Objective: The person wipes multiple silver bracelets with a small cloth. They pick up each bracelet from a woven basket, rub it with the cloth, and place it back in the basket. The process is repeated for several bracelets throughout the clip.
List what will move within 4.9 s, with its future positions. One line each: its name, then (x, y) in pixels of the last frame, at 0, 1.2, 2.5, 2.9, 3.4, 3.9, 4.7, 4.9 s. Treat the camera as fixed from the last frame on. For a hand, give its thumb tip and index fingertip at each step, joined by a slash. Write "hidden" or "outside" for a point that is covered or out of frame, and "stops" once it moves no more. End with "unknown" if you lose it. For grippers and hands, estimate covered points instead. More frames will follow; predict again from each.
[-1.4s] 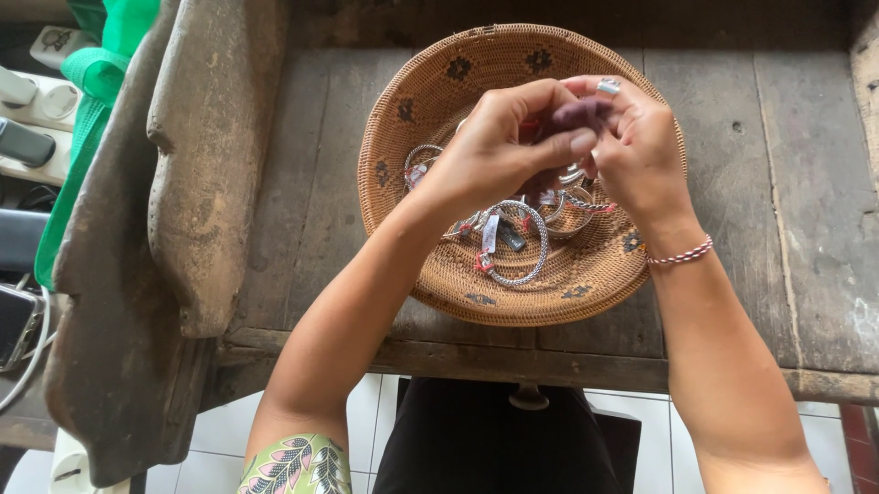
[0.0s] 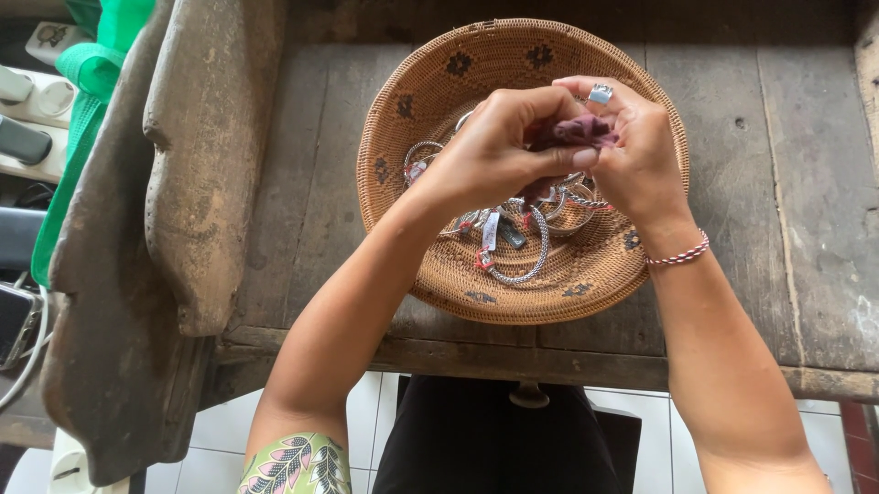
small maroon cloth: (577, 133) (482, 97) (490, 55) (521, 74) (538, 75) (557, 77) (552, 129) (556, 120)
silver bracelet with square ornament: (595, 121) (551, 142) hidden hidden hidden hidden hidden hidden
double-band silver bracelet: hidden (494, 114) (548, 95) (569, 76) (539, 104) (558, 116) (577, 136) (573, 134)
left hand: (596, 162)/(579, 148) (478, 102)/(472, 96) (492, 64)/(500, 42) (522, 95)/(524, 71) (517, 97)/(514, 57) (548, 79)/(529, 81) (565, 84)/(541, 89) (565, 88)/(543, 94)
right hand: (573, 137)/(559, 89) (569, 128)/(547, 113) (556, 119)/(553, 103) (594, 86)/(577, 96) (561, 130)/(554, 107) (574, 126)/(554, 66) (604, 95)/(562, 105) (591, 97)/(553, 106)

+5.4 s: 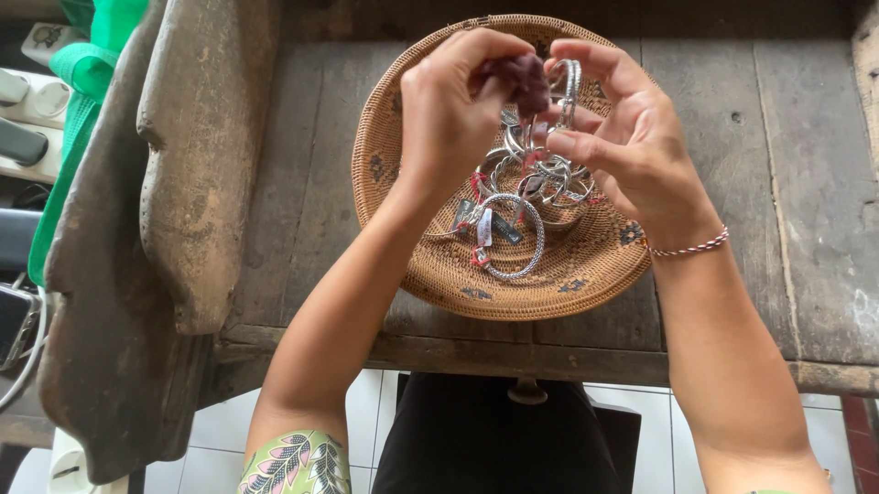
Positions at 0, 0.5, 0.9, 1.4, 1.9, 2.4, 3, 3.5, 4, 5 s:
small maroon cloth: (525, 80) (521, 113) (525, 100) (525, 95) (524, 99) (520, 94) (513, 88) (517, 80) (504, 79) (506, 68)
double-band silver bracelet: (563, 100) (565, 95) (562, 99) (549, 118) (553, 100) (547, 102) (547, 111) (551, 107) (537, 110) (533, 107)
left hand: (502, 80)/(531, 58) (526, 118)/(545, 89) (515, 101)/(541, 64) (531, 96)/(520, 78) (525, 84)/(535, 65) (527, 76)/(511, 77) (527, 75)/(507, 83) (530, 70)/(544, 58) (514, 86)/(507, 82) (515, 71)/(488, 75)
right hand: (554, 140)/(561, 53) (534, 152)/(579, 37) (542, 151)/(558, 60) (530, 177)/(542, 77) (547, 159)/(559, 65) (551, 143)/(542, 56) (546, 159)/(546, 59) (541, 153)/(586, 27) (527, 146)/(551, 51) (564, 101)/(554, 66)

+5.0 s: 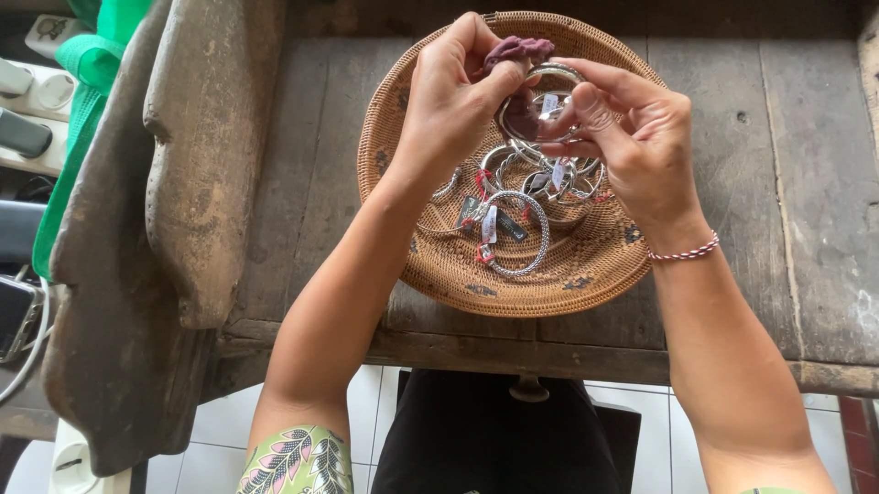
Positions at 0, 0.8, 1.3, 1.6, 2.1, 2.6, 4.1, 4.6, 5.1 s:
small maroon cloth: (515, 66) (512, 64) (502, 60) (509, 51) (496, 42) (516, 46) (550, 101) (557, 97) (553, 112)
double-band silver bracelet: (541, 106) (556, 92) (544, 88) (548, 77) (540, 80) (586, 45) (560, 120) (562, 116) (562, 128)
left hand: (523, 69)/(497, 72) (539, 51)/(536, 47) (528, 46)/(527, 38) (522, 40)/(522, 24) (515, 28)/(495, 41) (532, 50)/(514, 41) (561, 84)/(572, 67) (568, 105)/(562, 65) (558, 94)/(547, 107)
right hand: (573, 99)/(563, 64) (551, 119)/(548, 88) (531, 144)/(542, 71) (555, 112)/(590, 21) (550, 122)/(576, 33) (602, 67)/(607, 36) (570, 118)/(560, 86) (564, 126)/(558, 82) (574, 107)/(554, 108)

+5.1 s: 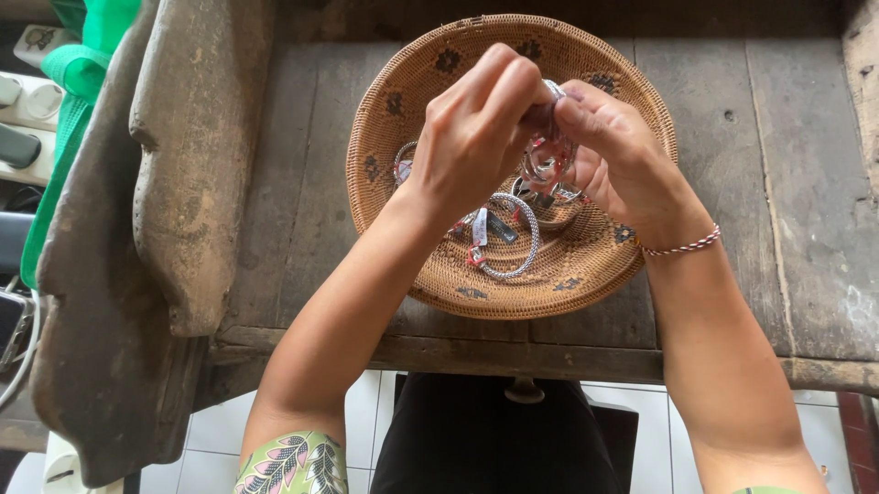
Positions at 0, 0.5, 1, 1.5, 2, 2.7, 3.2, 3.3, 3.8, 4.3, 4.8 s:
small maroon cloth: (540, 115) (511, 107) (538, 101) (510, 107) (509, 129) (526, 99) (530, 107) (526, 110) (509, 126) (518, 117) (522, 104)
double-band silver bracelet: (549, 130) (536, 120) (546, 127) (531, 121) (535, 115) (550, 118) (551, 124) (551, 124) (531, 122) (543, 112) (535, 115)
left hand: (544, 97)/(533, 110) (503, 106)/(498, 92) (527, 81)/(509, 104) (499, 107)/(491, 96) (504, 124)/(492, 117) (511, 85)/(497, 92) (510, 95)/(501, 99) (507, 101)/(495, 97) (494, 126)/(488, 119) (509, 99)/(490, 96) (506, 100)/(500, 93)
right hand: (561, 110)/(542, 111) (521, 173)/(543, 80) (553, 123)/(539, 104) (521, 173)/(545, 83) (526, 178)/(548, 73) (560, 110)/(541, 108) (558, 115)/(532, 111) (551, 129)/(545, 114) (521, 178)/(541, 81) (540, 138)/(543, 89) (518, 160)/(531, 80)

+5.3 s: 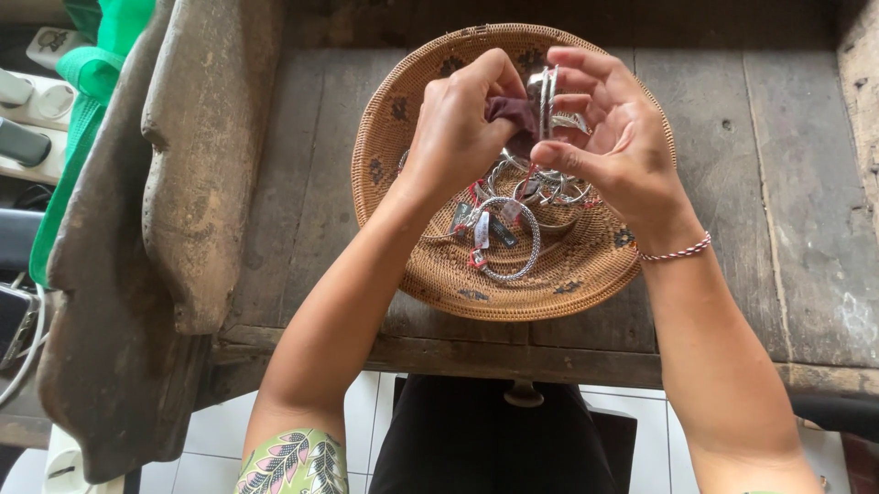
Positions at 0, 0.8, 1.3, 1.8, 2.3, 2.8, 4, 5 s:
small maroon cloth: (514, 119) (541, 118) (528, 107) (527, 137) (525, 120) (534, 117) (516, 111) (518, 104)
double-band silver bracelet: (544, 107) (549, 118) (541, 115) (521, 135) (537, 118) (551, 112) (534, 120) (546, 108)
left hand: (509, 120)/(517, 105) (534, 92)/(541, 81) (519, 95)/(518, 83) (515, 142)/(494, 118) (514, 123)/(508, 95) (526, 81)/(518, 86) (525, 110)/(500, 100) (529, 101)/(502, 90)
right hand: (534, 156)/(554, 60) (549, 138)/(524, 121) (526, 168)/(539, 73) (518, 192)/(519, 101) (530, 179)/(544, 78) (556, 128)/(547, 96) (517, 183)/(537, 82) (527, 164)/(551, 62)

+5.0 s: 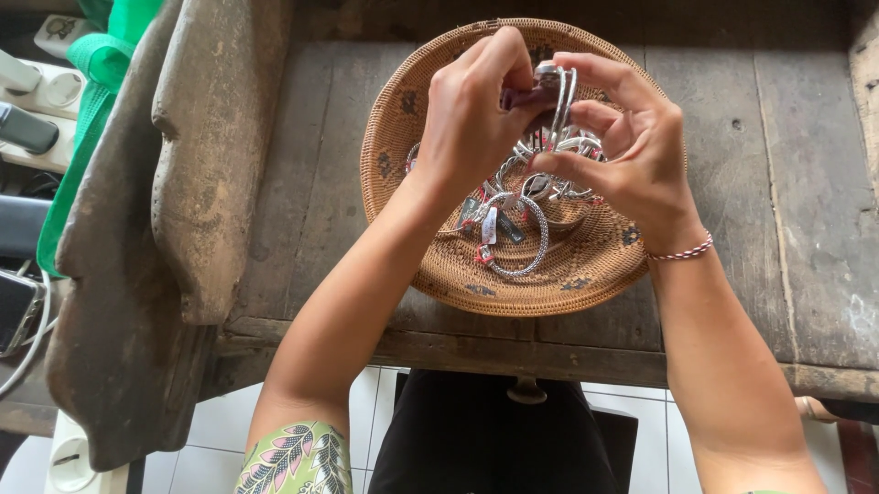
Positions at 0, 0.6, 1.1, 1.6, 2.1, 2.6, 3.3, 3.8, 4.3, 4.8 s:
small maroon cloth: (529, 103) (571, 99) (557, 102) (537, 105) (523, 103) (545, 98) (504, 70) (536, 100) (531, 97) (529, 76)
double-band silver bracelet: (558, 107) (562, 124) (559, 122) (542, 128) (551, 117) (560, 113) (579, 107) (584, 129) (584, 127) (573, 111)
left hand: (540, 100)/(514, 89) (558, 82)/(556, 86) (543, 88)/(535, 93) (525, 104)/(525, 86) (538, 106)/(522, 91) (554, 78)/(536, 89) (520, 48)/(493, 62) (568, 104)/(580, 95) (562, 112)/(551, 100) (554, 92)/(557, 69)
right hand: (538, 164)/(564, 61) (555, 142)/(537, 125) (545, 143)/(540, 111) (523, 183)/(546, 87) (521, 176)/(552, 71) (536, 161)/(559, 77) (591, 118)/(578, 53) (543, 132)/(593, 38) (542, 135)/(567, 85) (582, 101)/(588, 75)

